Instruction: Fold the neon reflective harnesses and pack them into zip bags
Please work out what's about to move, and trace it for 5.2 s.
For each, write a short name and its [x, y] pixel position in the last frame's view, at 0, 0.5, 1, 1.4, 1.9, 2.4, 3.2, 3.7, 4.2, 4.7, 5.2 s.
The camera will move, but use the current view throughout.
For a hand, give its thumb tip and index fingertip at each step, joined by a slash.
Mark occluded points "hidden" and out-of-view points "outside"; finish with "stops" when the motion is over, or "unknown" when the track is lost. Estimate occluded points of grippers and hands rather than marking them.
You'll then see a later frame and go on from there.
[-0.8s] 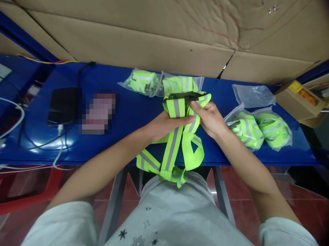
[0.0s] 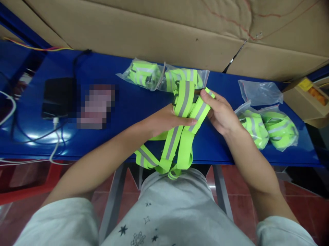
neon reflective harness: [177, 128] [179, 131] [175, 137] [184, 130] [187, 133] [191, 124] [189, 121] [184, 129] [183, 130] [184, 131] [190, 121]
left hand: [201, 124]/[199, 112] [199, 130]/[198, 125] [198, 133]/[201, 125] [203, 130]/[204, 123] [202, 135]/[199, 139] [204, 131]/[204, 122] [208, 122]/[207, 117] [197, 134]/[204, 135] [198, 130]/[205, 142] [198, 140]/[198, 138] [201, 129]/[202, 130]
right hand: [199, 89]/[193, 92] [198, 96]/[196, 95] [195, 99]/[187, 101] [188, 106]/[188, 107] [196, 97]/[192, 103] [187, 111]/[190, 88] [192, 105]/[202, 74] [195, 104]/[196, 106] [189, 108]/[187, 104] [183, 120]/[186, 101] [193, 104]/[199, 93]

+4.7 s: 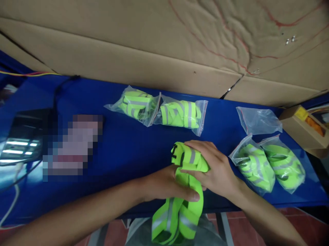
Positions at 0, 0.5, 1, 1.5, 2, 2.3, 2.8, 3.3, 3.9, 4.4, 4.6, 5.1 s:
neon reflective harness: [184, 184] [191, 171] [192, 168] [180, 174] [188, 175] [189, 175] [192, 172] [184, 164] [193, 166] [195, 165] [198, 160] [191, 159]
left hand: [202, 202]/[200, 187] [206, 196]/[206, 179] [196, 191]/[189, 188] [200, 189]/[200, 188] [202, 204]/[207, 190] [200, 210]/[210, 199] [190, 198]/[195, 199] [194, 194]/[198, 190] [209, 187]/[209, 193] [202, 197]/[204, 187] [200, 193]/[203, 181] [196, 191]/[197, 178]
right hand: [182, 167]/[186, 144] [193, 146]/[201, 131] [205, 141]/[192, 143] [180, 174]/[181, 141] [187, 158]/[189, 141] [193, 151]/[190, 146] [194, 150]/[182, 155] [182, 187]/[185, 136] [188, 157]/[195, 134] [197, 145]/[187, 148] [205, 141]/[187, 145] [194, 150]/[189, 136]

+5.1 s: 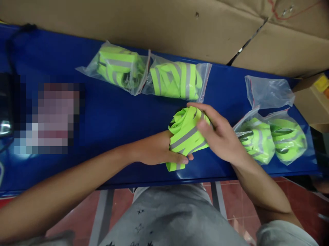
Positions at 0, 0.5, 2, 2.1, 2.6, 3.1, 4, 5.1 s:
neon reflective harness: [188, 133] [194, 135] [172, 126] [174, 127] [191, 157] [187, 144] [189, 141] [177, 128]
clear zip bag: [269, 92] [269, 92] [269, 92] [269, 92] [268, 84] [198, 79] [199, 93] [192, 85]
left hand: [192, 164]/[194, 153] [194, 143]/[187, 135] [189, 127]/[182, 113] [192, 131]/[184, 114] [202, 178]/[202, 146] [201, 163]/[194, 122] [201, 161]/[201, 131] [183, 117]/[188, 119]
right hand: [192, 121]/[187, 107] [190, 139]/[192, 112] [182, 131]/[177, 97] [201, 117]/[188, 89] [263, 97]/[261, 97] [211, 129]/[208, 129] [213, 129]/[211, 126] [183, 156]/[188, 132]

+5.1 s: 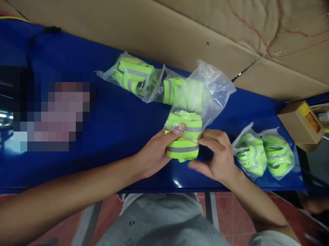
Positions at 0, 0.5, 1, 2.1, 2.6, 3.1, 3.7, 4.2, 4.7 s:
neon reflective harness: [184, 137] [198, 128] [203, 138] [199, 163] [194, 167] [179, 161] [183, 158] [183, 167] [180, 164]
clear zip bag: [202, 101] [206, 108] [210, 118] [196, 176] [193, 170] [181, 162] [183, 160] [185, 168] [182, 160]
left hand: [192, 128]/[193, 129] [193, 129]/[203, 131] [192, 128]/[210, 139] [208, 181]/[208, 156] [209, 159]/[201, 155] [200, 142]/[194, 126] [97, 127]/[64, 90] [138, 138]/[130, 103] [192, 138]/[194, 119]
right hand: [188, 164]/[194, 142] [193, 149]/[204, 127] [196, 147]/[199, 141] [201, 158]/[205, 141] [205, 185]/[193, 158] [194, 166]/[190, 144] [199, 141]/[191, 140] [197, 149]/[201, 146] [205, 145]/[206, 138]

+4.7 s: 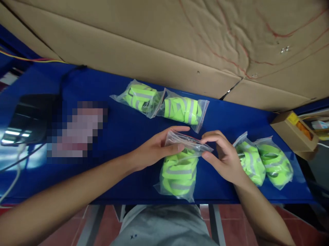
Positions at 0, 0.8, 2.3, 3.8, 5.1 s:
neon reflective harness: [179, 171] [173, 164] [170, 173] [171, 183] [170, 182]
clear zip bag: [180, 166] [174, 160] [171, 168] [171, 179] [169, 179]
left hand: [188, 146]/[190, 130] [177, 126]/[183, 133] [179, 133]/[186, 139] [183, 145]/[183, 148] [183, 148]/[183, 151]
right hand: [201, 153]/[201, 147] [199, 147]/[202, 149] [192, 154]/[195, 155] [188, 156]/[193, 158] [188, 156]/[190, 156]

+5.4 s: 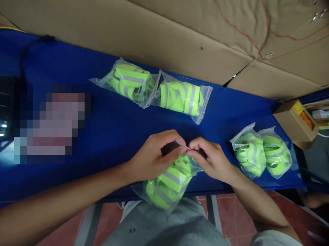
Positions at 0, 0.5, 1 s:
neon reflective harness: [169, 180] [169, 172] [178, 157]
clear zip bag: [169, 179] [167, 170] [181, 152]
left hand: [187, 146]/[185, 150] [180, 134]/[177, 140] [175, 125]/[177, 118]
right hand: [188, 152]/[192, 153] [192, 151]/[198, 155] [216, 136]/[218, 145]

